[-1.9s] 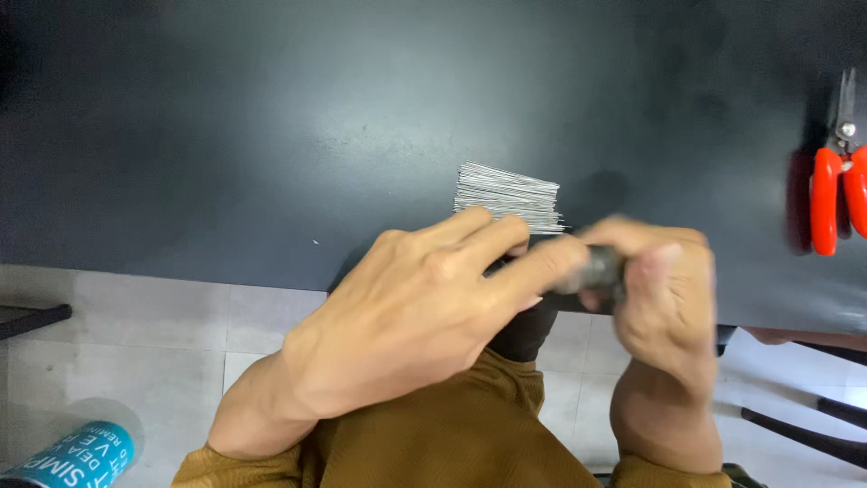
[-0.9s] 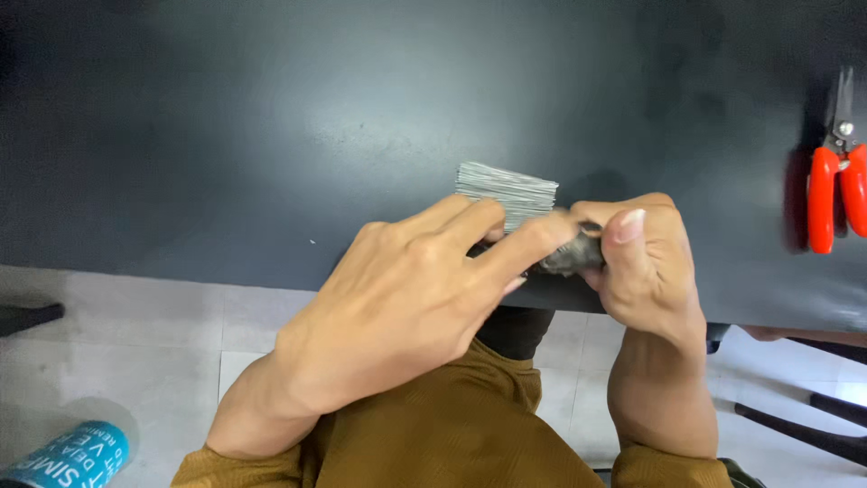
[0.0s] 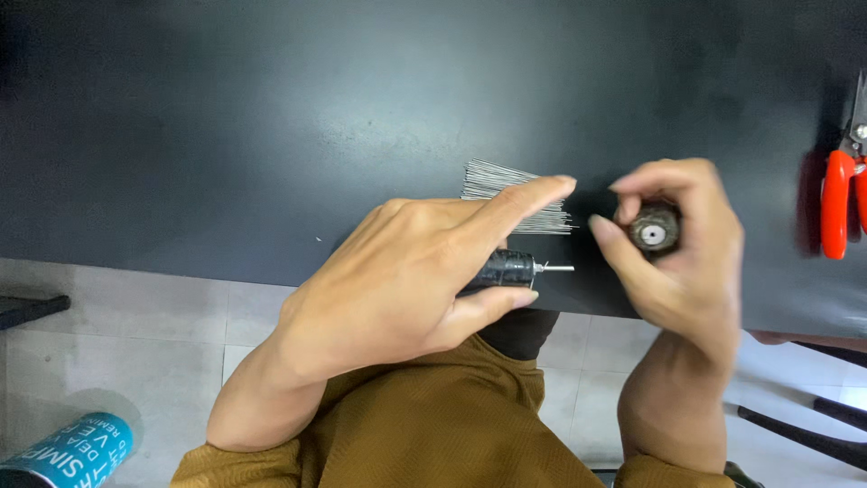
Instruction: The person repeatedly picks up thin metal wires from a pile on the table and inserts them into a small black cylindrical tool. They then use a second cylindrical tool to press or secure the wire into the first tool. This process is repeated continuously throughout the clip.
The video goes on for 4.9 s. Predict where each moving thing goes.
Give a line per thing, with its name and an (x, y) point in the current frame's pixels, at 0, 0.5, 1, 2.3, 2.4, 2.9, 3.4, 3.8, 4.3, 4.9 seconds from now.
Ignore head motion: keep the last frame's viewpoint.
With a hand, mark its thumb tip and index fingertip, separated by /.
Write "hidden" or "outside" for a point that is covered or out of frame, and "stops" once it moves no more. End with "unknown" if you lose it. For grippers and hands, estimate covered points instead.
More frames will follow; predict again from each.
black cylindrical tool with metal pin: (493, 270) (461, 241) (360, 160) (475, 316) (475, 318) (475, 318) (482, 288) (493, 282) (498, 279) (531, 289)
worn gray-brown cylindrical tool with hole: (654, 229) (630, 231) (614, 240) (675, 274) (674, 274) (671, 273) (607, 266) (601, 287) (588, 284) (592, 283)
thin metal wire: (538, 270) (502, 238) hidden hidden hidden hidden hidden hidden hidden hidden
thin metal wire: hidden hidden hidden (548, 320) (549, 320) (544, 321) (554, 246) (561, 234) (544, 238) hidden
left hand: (523, 302)/(556, 183) (486, 260)/(501, 218) (390, 174)/(372, 28) (500, 352)/(566, 315) (506, 357)/(562, 324) (505, 358)/(556, 321) (522, 331)/(557, 266) (535, 306)/(556, 248) (536, 307)/(549, 248) (537, 300)/(602, 219)
right hand: (597, 221)/(630, 194) (575, 202)/(589, 202) (539, 224)/(554, 204) (589, 277)/(589, 274) (588, 277)/(589, 274) (586, 277)/(586, 274) (625, 281)/(633, 244) (581, 311)/(629, 287) (566, 302)/(626, 272) (591, 304)/(585, 265)

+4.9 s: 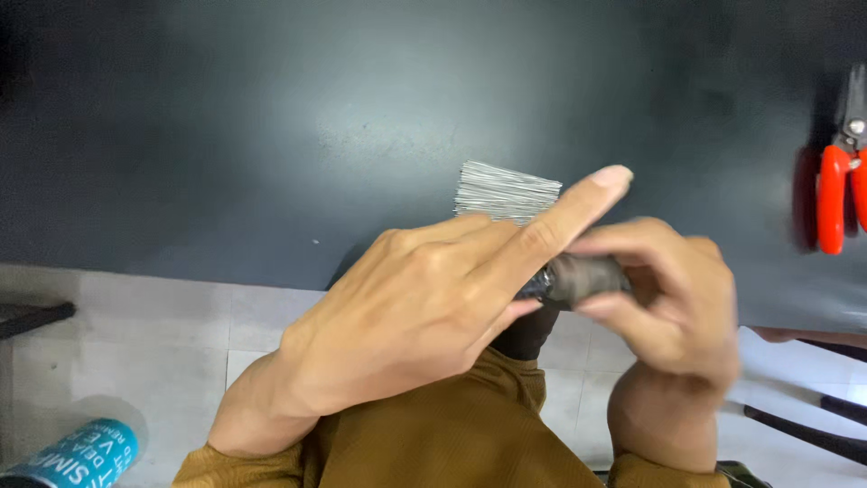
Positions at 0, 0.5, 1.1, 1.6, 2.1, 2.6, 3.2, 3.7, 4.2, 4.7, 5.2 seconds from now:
black cylindrical tool with metal pin: (526, 286) (495, 256) (517, 267) (513, 265) (483, 266) (456, 242) (335, 134) (416, 209) (476, 315) stops
worn gray-brown cylindrical tool with hole: (588, 281) (579, 255) (573, 252) (564, 259) (646, 228) (631, 233) (620, 239) (652, 242) (689, 286) (669, 270) (661, 259)
thin metal wire: hidden hidden hidden hidden (525, 263) (500, 237) hidden hidden hidden hidden hidden
thin metal wire: hidden hidden hidden hidden hidden hidden hidden (554, 209) (553, 324) (544, 317) (556, 295)
left hand: (532, 297)/(593, 216) (500, 269)/(573, 222) (514, 279)/(570, 208) (511, 282)/(562, 174) (514, 296)/(539, 204) (481, 259)/(493, 220) (365, 155)/(369, 34) (466, 232)/(488, 166) (502, 356)/(575, 293) (497, 348)/(563, 311) (509, 343)/(556, 314)
right hand: (587, 301)/(581, 263) (644, 237)/(577, 249) (579, 255)/(569, 253) (595, 236)/(617, 280) (589, 207)/(615, 190) (574, 202)/(592, 199) (553, 219)/(573, 197) (580, 204)/(582, 209) (596, 293)/(593, 283) (580, 282)/(579, 272) (595, 300)/(600, 247)

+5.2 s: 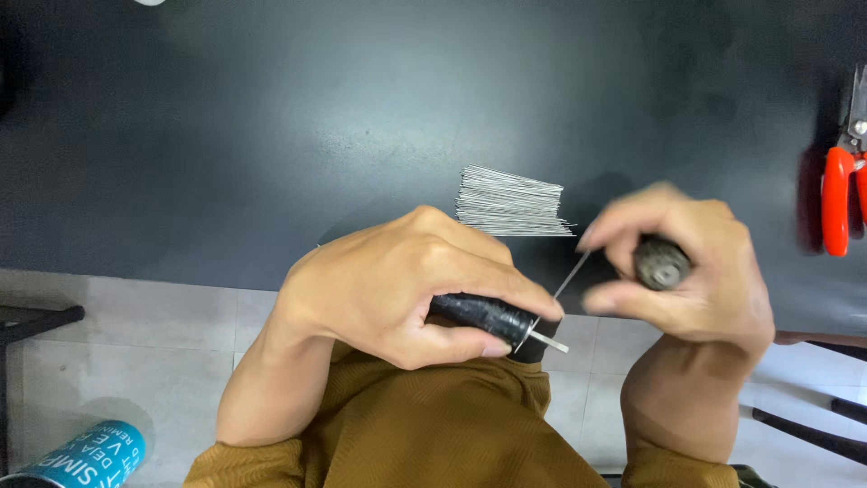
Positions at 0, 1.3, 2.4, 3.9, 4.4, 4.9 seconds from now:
black cylindrical tool with metal pin: (478, 314) (502, 283) (520, 282) (486, 274) (454, 240) (382, 183)
worn gray-brown cylindrical tool with hole: (661, 262) (584, 289) (582, 270) (643, 236) (632, 237) (616, 248)
thin metal wire: (555, 298) (538, 244) (543, 303) (531, 271) (497, 232) hidden
left hand: (509, 346)/(556, 317) (535, 313)/(544, 255) (521, 301)/(550, 223) (521, 297)/(536, 228) (480, 257)/(488, 218) (417, 199)/(397, 53)
right hand: (595, 303)/(600, 250) (574, 315)/(614, 271) (581, 307)/(584, 227) (583, 211)/(604, 198) (574, 208)/(591, 210) (544, 220)/(551, 213)

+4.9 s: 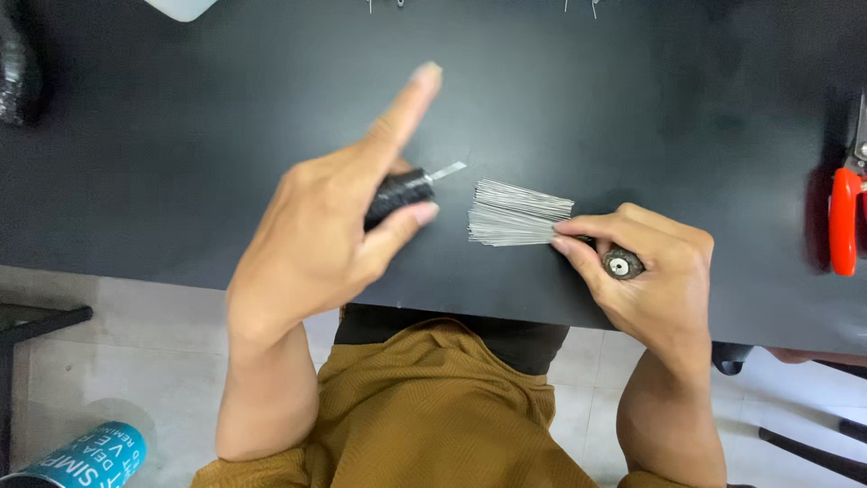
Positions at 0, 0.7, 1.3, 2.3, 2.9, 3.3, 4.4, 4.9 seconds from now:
black cylindrical tool with metal pin: (396, 195) (486, 328) (483, 333) (503, 276) (506, 277) (517, 284) (528, 286) (510, 268)
worn gray-brown cylindrical tool with hole: (622, 262) (711, 301) (673, 289) (620, 285) (595, 281) (598, 289) (593, 276) (595, 267)
thin metal wire: hidden (576, 352) (554, 337) (570, 232) (562, 223) (552, 248) (548, 301) hidden
left hand: (429, 210)/(414, 72) (514, 361)/(585, 302) (507, 372)/(566, 336) (544, 302)/(565, 243) (544, 299)/(560, 246) (548, 314)/(554, 260) (531, 302)/(569, 232) (519, 281)/(582, 230)
right hand: (551, 233)/(558, 226) (623, 305)/(621, 292) (593, 298)/(590, 294) (592, 313)/(655, 267) (584, 298)/(623, 277) (585, 317)/(626, 271) (590, 313)/(598, 233) (603, 266)/(596, 264)

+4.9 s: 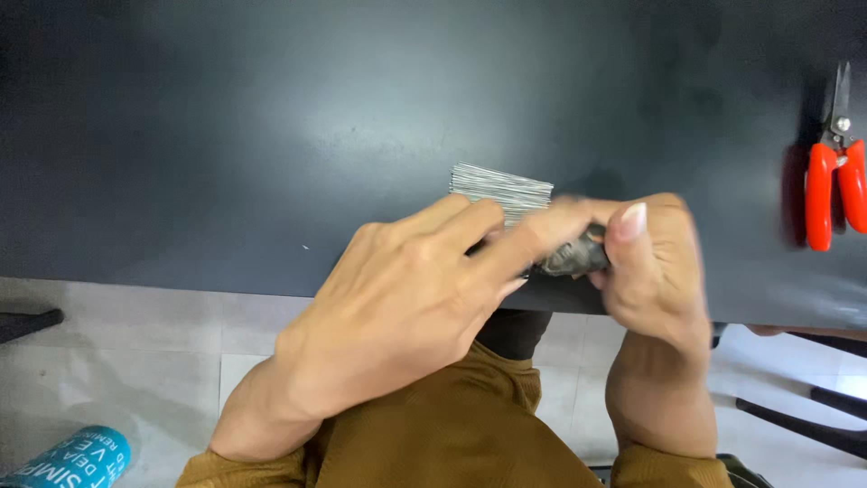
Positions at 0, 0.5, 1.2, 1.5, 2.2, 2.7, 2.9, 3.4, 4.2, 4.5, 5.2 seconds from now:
black cylindrical tool with metal pin: (488, 256) (505, 270) (463, 261) (421, 226) (358, 202) (437, 284) (458, 314) (466, 317) (484, 268) (479, 264) (493, 264)
worn gray-brown cylindrical tool with hole: (576, 252) (561, 261) (640, 226) (635, 224) (610, 246) (708, 257) (672, 273) (661, 267) (600, 275) (599, 267) (575, 264)
thin metal wire: hidden hidden hidden hidden hidden (566, 289) (541, 318) (541, 316) (552, 219) (541, 214) (526, 217)
left hand: (498, 269)/(561, 215) (492, 264)/(553, 169) (497, 276)/(502, 235) (447, 240)/(456, 207) (405, 216)/(412, 120) (472, 312)/(523, 255) (482, 351)/(558, 289) (489, 353)/(554, 322) (535, 308)/(557, 237) (521, 283)/(538, 229) (529, 288)/(535, 233)
right hand: (583, 251)/(576, 248) (599, 240)/(607, 284) (584, 198)/(606, 199) (579, 198)/(597, 205) (543, 213)/(544, 216) (607, 253)/(617, 243) (577, 290)/(581, 281) (575, 280)/(575, 273) (588, 301)/(629, 253) (558, 296)/(626, 256) (558, 291)/(607, 253)

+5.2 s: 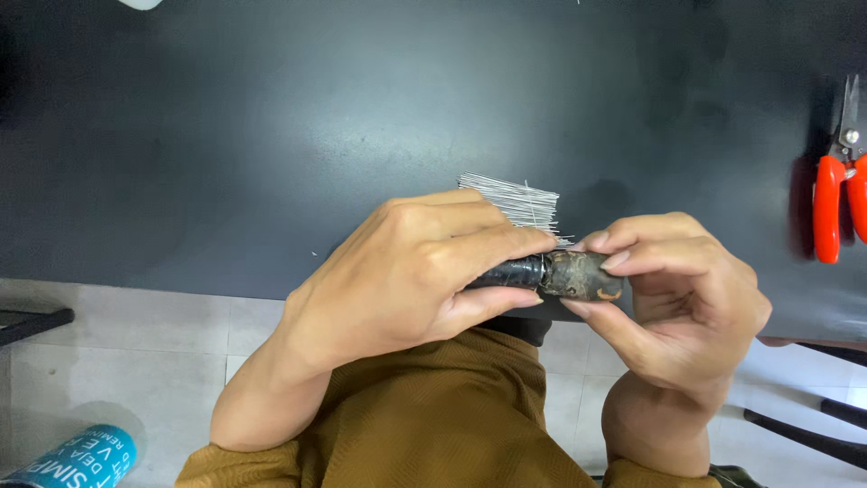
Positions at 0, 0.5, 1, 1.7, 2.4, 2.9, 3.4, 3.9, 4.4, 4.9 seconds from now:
black cylindrical tool with metal pin: (503, 274) (532, 288) (498, 257) (492, 256) (495, 278) (472, 259) (335, 150) (422, 234) (473, 321) (470, 321)
worn gray-brown cylindrical tool with hole: (584, 275) (593, 277) (583, 256) (582, 251) (641, 260) (632, 247) (611, 257) (692, 247) (687, 278) (675, 277)
thin metal wire: (535, 228) hidden hidden hidden (536, 277) (515, 251) hidden hidden hidden hidden
thin metal wire: hidden hidden hidden hidden hidden hidden hidden (566, 221) (551, 321) (545, 322)
left hand: (538, 298)/(545, 244) (514, 291)/(602, 217) (492, 267)/(576, 226) (505, 261)/(565, 224) (528, 320)/(546, 209) (496, 275)/(507, 240) (360, 164)/(351, 24) (472, 261)/(498, 203) (497, 361)/(570, 303) (500, 355)/(556, 319)
right hand: (566, 301)/(616, 265) (595, 290)/(595, 279) (649, 241)/(567, 249) (635, 233)/(585, 268) (612, 289)/(657, 231) (571, 219)/(585, 216) (534, 240)/(550, 215) (600, 215)/(608, 217) (593, 286)/(593, 274) (584, 282)/(586, 274)

